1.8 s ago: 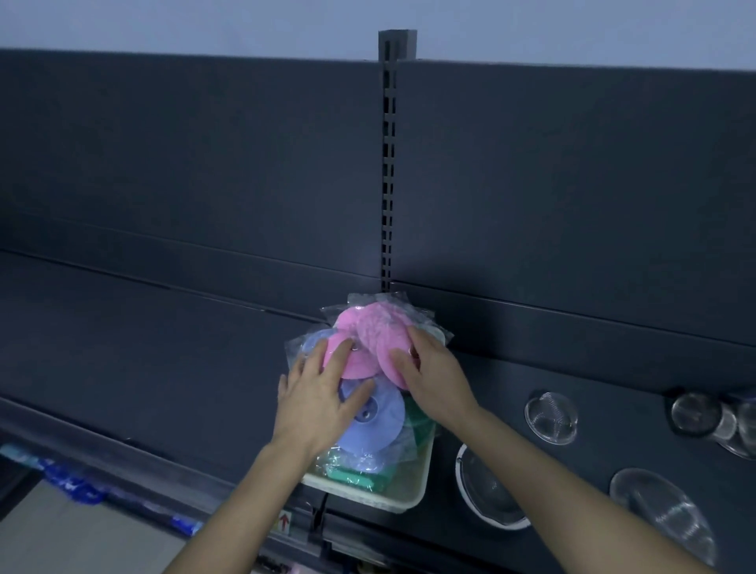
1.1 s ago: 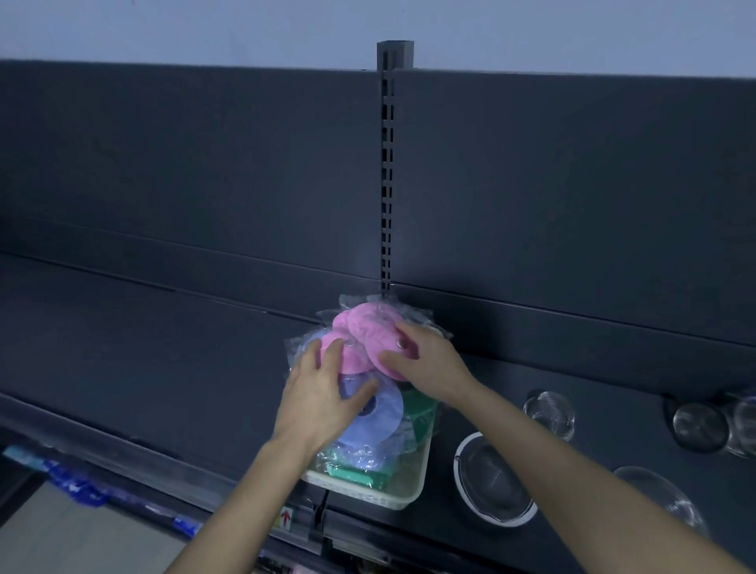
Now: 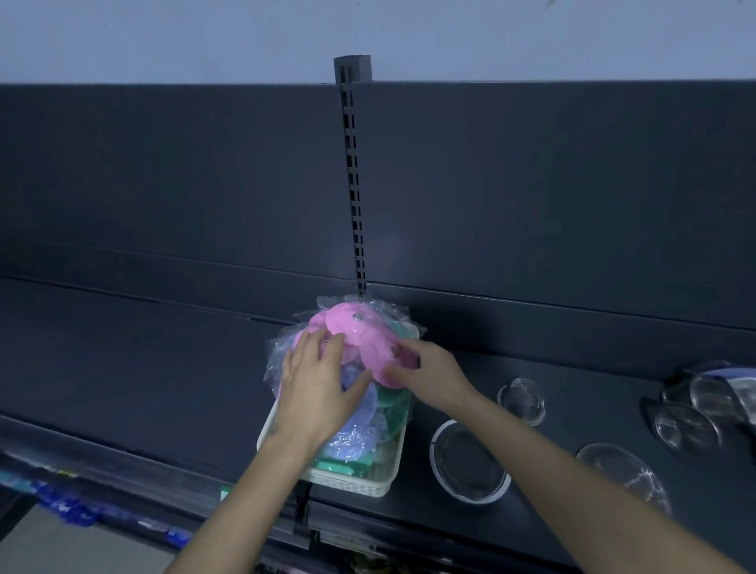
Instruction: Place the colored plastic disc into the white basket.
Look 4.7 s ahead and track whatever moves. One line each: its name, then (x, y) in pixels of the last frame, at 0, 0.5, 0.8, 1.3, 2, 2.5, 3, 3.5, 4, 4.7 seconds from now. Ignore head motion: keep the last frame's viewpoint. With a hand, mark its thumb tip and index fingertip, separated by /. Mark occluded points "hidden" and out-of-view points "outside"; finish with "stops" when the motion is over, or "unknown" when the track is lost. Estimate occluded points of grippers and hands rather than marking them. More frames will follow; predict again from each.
pink disc in clear wrapper: (387, 359) (351, 375) stops
blue disc in clear wrapper: hidden hidden hidden hidden (739, 377) (739, 377) (739, 377) outside outside outside
left hand: (373, 368)/(342, 335) (344, 367)/(332, 340) (351, 372)/(327, 343) (357, 366)/(331, 334) (516, 401)/(497, 373) (711, 435)/(690, 404) outside outside/(747, 357) outside/(743, 380) outside
right hand: (387, 370)/(386, 351) (375, 347)/(366, 328) (364, 354)/(374, 328) (385, 339)/(382, 323) (552, 396)/(541, 389) outside outside outside outside outside

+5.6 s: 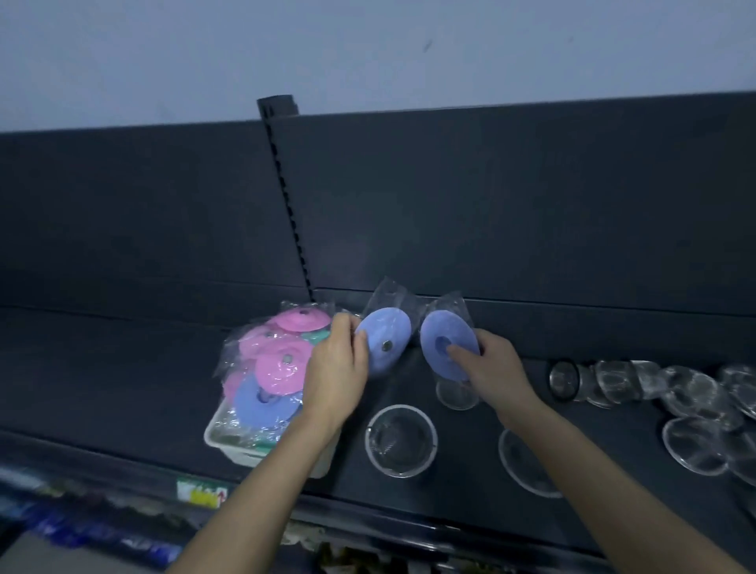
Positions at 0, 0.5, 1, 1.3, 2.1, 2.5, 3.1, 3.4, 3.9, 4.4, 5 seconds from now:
white plastic basket: (274, 414) (274, 414) (274, 414) (274, 414) (295, 398) (278, 400) (273, 386) (273, 373) stops
blue disc in clear wrapper: (383, 340) (241, 342) (249, 342) (244, 341) (244, 341) (244, 341) (244, 341) (244, 341) (244, 341) (244, 341) (234, 344)
blue disc in clear wrapper: (449, 344) (337, 312) (300, 329) (319, 329) (328, 345) (320, 355) (335, 352) (333, 351) (325, 341) (320, 325) (313, 326)
left hand: (359, 327)/(357, 334) (229, 341)/(222, 326) (243, 367)/(222, 368) (254, 377)/(215, 391) (243, 345)/(218, 340) (275, 366)/(270, 343) (254, 376)/(231, 390) (253, 373)/(231, 385) (255, 356)/(256, 356) (233, 365)/(200, 373) (239, 365)/(216, 389)
right hand: (445, 339)/(448, 350) (335, 315)/(332, 305) (301, 311)/(315, 334) (320, 313)/(331, 324) (322, 328)/(339, 324) (307, 349)/(319, 323) (320, 342)/(334, 324) (317, 324)/(339, 323) (325, 344)/(327, 316) (324, 312)/(337, 310) (306, 319)/(317, 325)

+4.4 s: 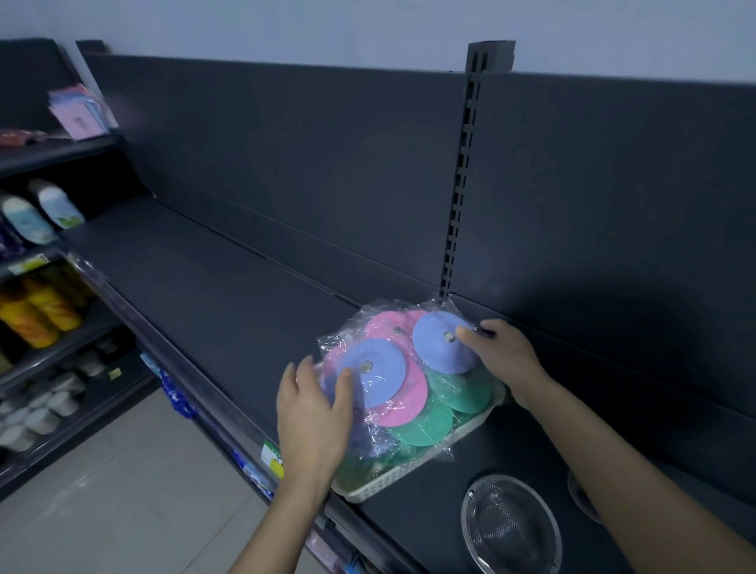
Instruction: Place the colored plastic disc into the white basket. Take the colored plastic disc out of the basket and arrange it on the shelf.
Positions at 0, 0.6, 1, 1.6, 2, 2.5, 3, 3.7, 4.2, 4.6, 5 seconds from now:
white plastic basket: (408, 417) (395, 413) (398, 405) (340, 384) (221, 379) (132, 356) (129, 294) (149, 266) (194, 269) (231, 278) (252, 288)
blue disc in clear wrapper: (370, 373) (360, 368) (365, 358) (281, 339) (93, 328) outside outside (17, 179) (69, 179) (121, 189) (141, 195)
blue disc in clear wrapper: (446, 342) (440, 344) (439, 340) (388, 322) (280, 319) (174, 301) (148, 246) (131, 215) (147, 215) (170, 219) (184, 222)
left hand: (347, 368)/(312, 357) (352, 368)/(321, 376) (355, 360)/(330, 372) (286, 340)/(275, 350) (167, 326)/(168, 330) (49, 307)/(67, 312) (53, 248)/(63, 261) (71, 203)/(90, 215) (111, 199)/(129, 204) (154, 207)/(165, 210) (168, 210)/(182, 213)
right hand: (458, 333)/(471, 331) (438, 339)/(444, 342) (440, 336)/(449, 333) (390, 314)/(399, 315) (278, 308)/(298, 306) (166, 290)/(196, 288) (142, 239)/(164, 237) (128, 210)/(140, 213) (145, 207)/(158, 212) (171, 213)/(178, 217) (184, 218)/(189, 224)

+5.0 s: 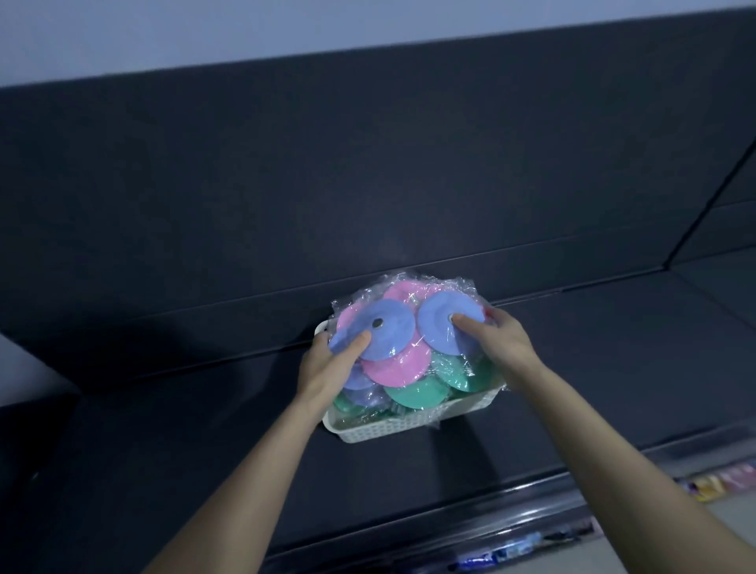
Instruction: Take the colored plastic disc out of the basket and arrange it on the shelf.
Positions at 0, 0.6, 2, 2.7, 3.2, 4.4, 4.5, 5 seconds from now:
white plastic basket: (409, 372) (420, 369) (458, 365) stops
blue disc in clear wrapper: (382, 328) (392, 323) (247, 342) (109, 417) (101, 415) (122, 399) (120, 399) (112, 397)
blue disc in clear wrapper: (451, 322) (462, 317) (306, 319) (161, 401) (139, 419) (127, 427) (114, 432) (84, 449)
left hand: (366, 335)/(349, 332) (380, 326)/(345, 310) (209, 354)/(200, 340) (63, 430)/(57, 418) (49, 426)/(42, 424) (91, 418)/(89, 400) (65, 417)/(77, 406) (76, 430)/(40, 447)
right hand: (453, 315)/(467, 318) (464, 309)/(485, 313) (328, 319)/(325, 330) (179, 407)/(177, 406) (154, 423)/(150, 420) (141, 405)/(131, 410) (126, 412)/(116, 415) (105, 406)/(110, 393)

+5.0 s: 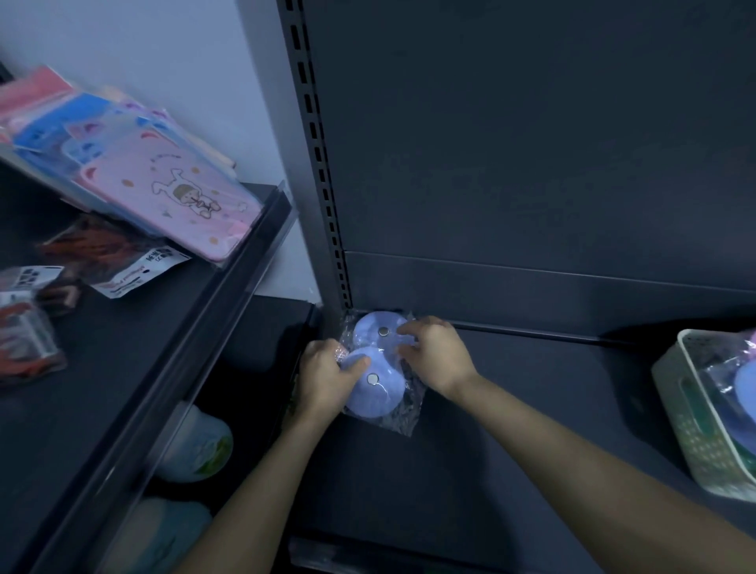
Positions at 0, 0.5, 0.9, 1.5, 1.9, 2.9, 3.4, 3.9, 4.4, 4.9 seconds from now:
pink disc in clear wrapper: outside outside outside outside outside outside (736, 372) (585, 393) (560, 412) (560, 411)
blue disc in clear wrapper: (748, 388) (748, 388) (748, 388) (748, 388) (748, 388) outside (722, 354) (559, 370) (495, 439) (492, 434)
left hand: (364, 360)/(342, 368) (347, 356)/(341, 360) (359, 357)/(345, 337) (524, 364)/(506, 335) (715, 382)/(688, 348) outside (687, 358)/(684, 364) (523, 390)/(524, 401) (519, 473)/(475, 424) (490, 441)/(468, 386)
right hand: (402, 348)/(397, 332) (397, 405)/(400, 355) (396, 402)/(402, 355) (565, 391)/(564, 362) outside outside outside (624, 385)/(620, 378) (586, 401)/(582, 404) (583, 400)/(579, 399)

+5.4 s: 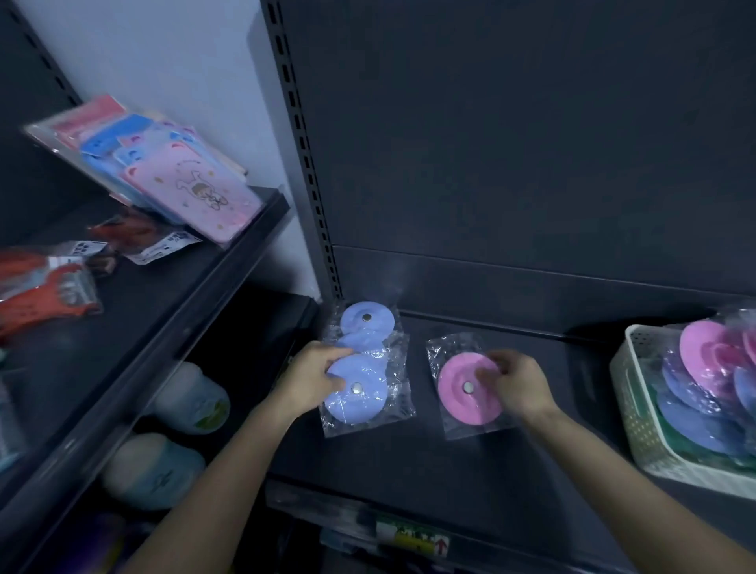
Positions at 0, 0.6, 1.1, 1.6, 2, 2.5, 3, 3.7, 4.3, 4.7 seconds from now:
pink disc in clear wrapper: (470, 387) (458, 377) (460, 371) (460, 371) (460, 371) (460, 371) (460, 371) (455, 366) (455, 343) (456, 341)
left hand: (346, 387)/(351, 372) (358, 388)/(339, 336) (367, 340)/(350, 307) (382, 376)/(373, 319) (380, 377)/(370, 316) (357, 388)/(333, 334) (354, 386)/(336, 337) (378, 378)/(363, 331) (372, 381)/(370, 351) (397, 369)/(386, 331)
right hand: (483, 371)/(479, 359) (474, 358)/(473, 349) (431, 345)/(415, 337) (415, 344)/(395, 332) (417, 346)/(402, 329) (384, 373)/(401, 369) (397, 396)/(398, 384) (448, 382)/(461, 353) (462, 355)/(452, 328) (478, 356)/(466, 331)

